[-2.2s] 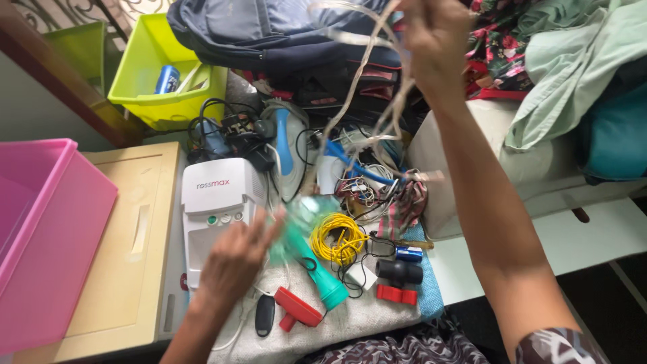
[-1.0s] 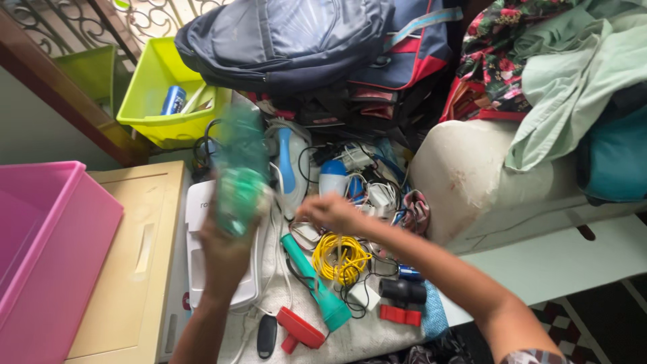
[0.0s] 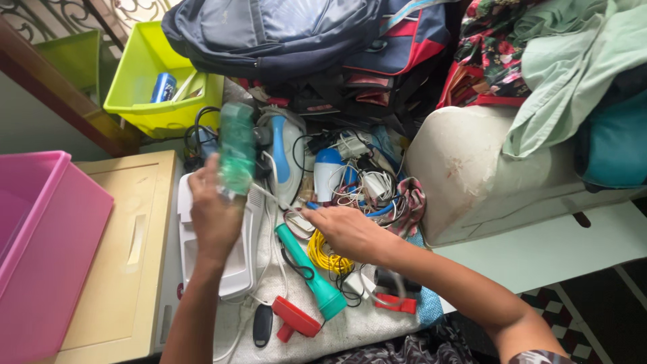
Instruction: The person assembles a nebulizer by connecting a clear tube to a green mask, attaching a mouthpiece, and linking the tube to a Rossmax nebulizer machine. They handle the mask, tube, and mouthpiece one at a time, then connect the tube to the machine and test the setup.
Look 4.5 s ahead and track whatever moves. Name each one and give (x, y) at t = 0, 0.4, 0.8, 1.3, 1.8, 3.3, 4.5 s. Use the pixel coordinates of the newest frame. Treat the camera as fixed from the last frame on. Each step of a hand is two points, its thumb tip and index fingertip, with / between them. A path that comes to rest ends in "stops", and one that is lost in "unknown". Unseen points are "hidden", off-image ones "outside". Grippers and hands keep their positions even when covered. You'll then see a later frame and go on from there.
green nebulizer mask: (236, 150) (308, 188) (206, 154) (180, 148) (123, 165) (56, 188) (37, 162)
clear plastic tube: (288, 209) (371, 223) (282, 184) (301, 168) (245, 193) (213, 227) (264, 136)
left hand: (250, 191)/(223, 153) (276, 204)/(283, 167) (231, 197)/(229, 175) (199, 209)/(209, 167) (160, 214)/(170, 182) (67, 240)/(95, 210) (83, 220)/(111, 183)
right hand: (323, 230)/(305, 211) (320, 187)/(322, 179) (317, 197)/(321, 195) (349, 118)/(366, 92) (289, 192)/(283, 157) (298, 254)/(289, 248) (387, 130)/(379, 97)

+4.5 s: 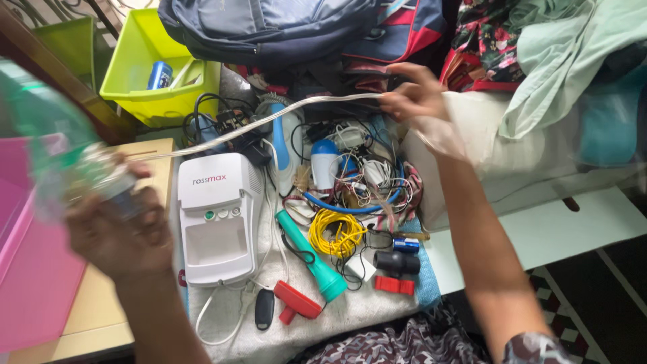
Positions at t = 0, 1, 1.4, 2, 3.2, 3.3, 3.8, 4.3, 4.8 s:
green nebulizer mask: (51, 136) (251, 123) (258, 138) (322, 185) (204, 147) (240, 157) (276, 172) (336, 196) (273, 163)
clear plastic tube: (268, 119) (305, 206) (340, 178) (370, 192) (262, 196) (274, 207) (304, 170) (319, 193) (282, 197)
left hand: (93, 194)/(120, 161) (269, 166)/(234, 142) (278, 178)/(249, 148) (296, 206)/(280, 156) (226, 178)/(187, 154) (236, 186)/(217, 158) (295, 211)/(255, 171) (292, 214)/(298, 184) (265, 190)/(249, 162)
right hand: (388, 117)/(380, 85) (341, 237)/(343, 228) (383, 187)/(393, 177) (329, 149)/(325, 150) (326, 228)/(311, 212) (327, 231)/(313, 217) (347, 176)/(337, 172) (339, 164)/(338, 156) (313, 222)/(307, 212)

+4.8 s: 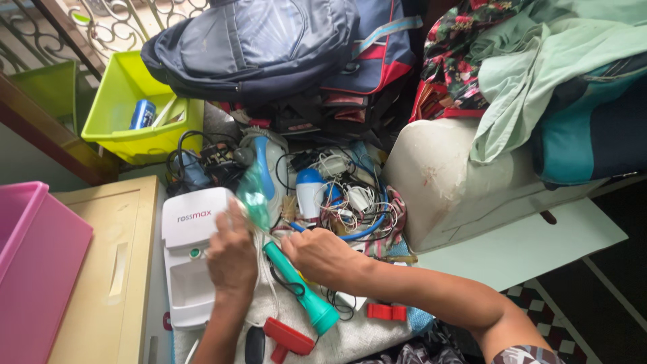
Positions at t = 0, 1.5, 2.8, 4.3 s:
green nebulizer mask: (254, 197) (265, 174) (300, 194) (291, 202)
clear plastic tube: (265, 231) (280, 190) (294, 207) (295, 211)
left hand: (248, 225)/(229, 199) (286, 204)/(274, 193) (294, 215)/(290, 211) (286, 221)/(289, 211)
right hand: (298, 253)/(291, 244) (295, 184)/(287, 172) (300, 212)/(298, 202) (303, 212)/(303, 202)

